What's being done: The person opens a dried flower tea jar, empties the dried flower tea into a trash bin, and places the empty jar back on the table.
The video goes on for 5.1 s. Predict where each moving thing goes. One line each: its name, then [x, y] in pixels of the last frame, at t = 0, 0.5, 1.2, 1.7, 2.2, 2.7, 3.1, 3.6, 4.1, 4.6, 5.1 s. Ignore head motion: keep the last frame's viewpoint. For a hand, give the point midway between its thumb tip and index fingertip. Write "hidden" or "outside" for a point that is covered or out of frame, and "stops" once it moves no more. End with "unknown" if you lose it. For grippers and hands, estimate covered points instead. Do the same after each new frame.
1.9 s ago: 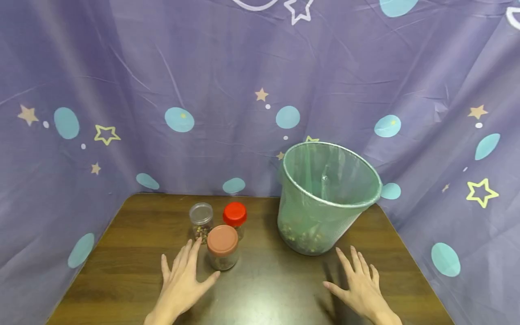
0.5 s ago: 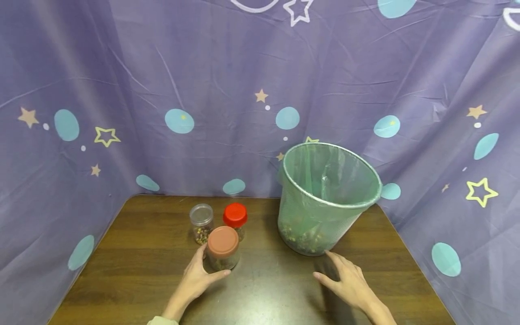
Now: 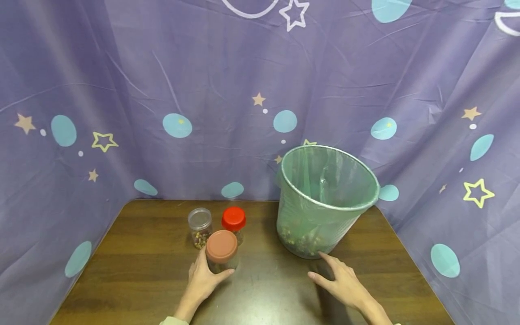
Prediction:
clear plastic jar of dried flower tea: [222, 262] [223, 264] [233, 269] [247, 271] [261, 273] [271, 275] [274, 278] [275, 281] stops
round terracotta-colored jar lid: [222, 245] [223, 247] [238, 253] [251, 254] [268, 257] [282, 263] [286, 266] [287, 264] stops
left hand: [215, 256] [216, 257] [227, 264] [241, 266] [256, 269] [266, 275] [270, 277] [273, 278] [276, 275] stops
right hand: [309, 261] [302, 262] [298, 263] [296, 261] [287, 262] [279, 264] [277, 264] [276, 256] stops

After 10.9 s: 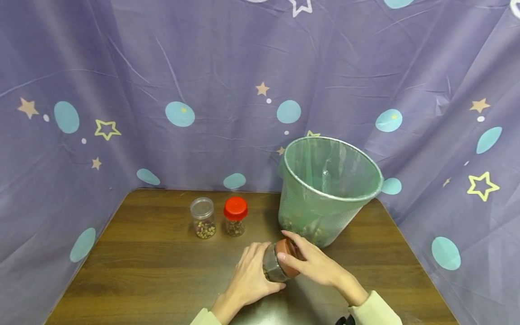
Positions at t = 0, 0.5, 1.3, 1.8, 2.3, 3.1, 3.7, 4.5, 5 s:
round terracotta-colored jar lid: [287, 256] [289, 259] [289, 256] [290, 255] [290, 255] [292, 252] [298, 245] [312, 251] [318, 255]
right hand: [276, 242] [282, 242] [277, 250] [279, 247] [279, 248] [281, 248] [287, 242] [303, 249] [308, 253]

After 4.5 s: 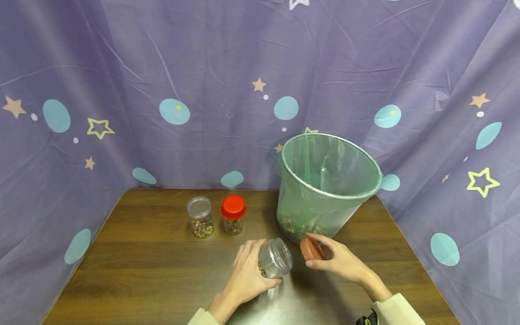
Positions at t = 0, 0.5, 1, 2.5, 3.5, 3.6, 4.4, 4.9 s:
round terracotta-colored jar lid: [311, 250] [316, 254] [324, 258] [324, 259] [321, 263] stops
right hand: [302, 248] [307, 251] [315, 252] [315, 255] [312, 263] stops

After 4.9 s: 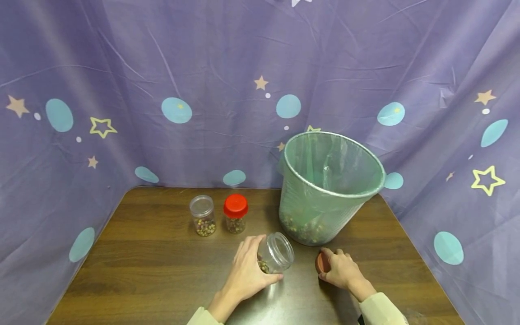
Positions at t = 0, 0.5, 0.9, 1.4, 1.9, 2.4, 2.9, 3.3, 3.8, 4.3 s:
clear plastic jar of dried flower tea: [275, 254] [275, 251] [274, 250] [272, 247] [267, 244] [262, 236] [261, 224] [261, 214] [257, 199] [253, 180]
left hand: [269, 255] [269, 254] [268, 252] [266, 251] [261, 246] [256, 238] [257, 227] [258, 217] [252, 202] [247, 182]
right hand: [315, 262] [316, 264] [317, 260] [320, 257] [317, 251] [311, 239] [319, 205] [324, 188] [335, 173] [352, 162]

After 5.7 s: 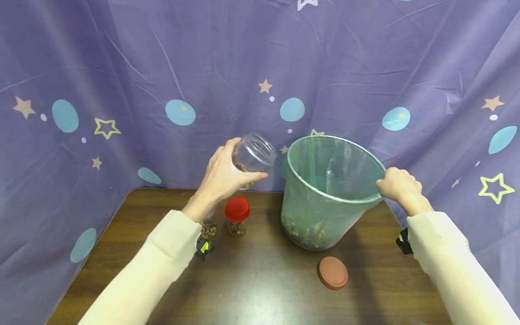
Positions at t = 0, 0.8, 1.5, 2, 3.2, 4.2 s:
clear plastic jar of dried flower tea: [253, 155] [270, 143] [290, 147] [295, 150] [299, 155] [308, 157]
left hand: [249, 157] [264, 145] [279, 147] [283, 148] [281, 149] [295, 147]

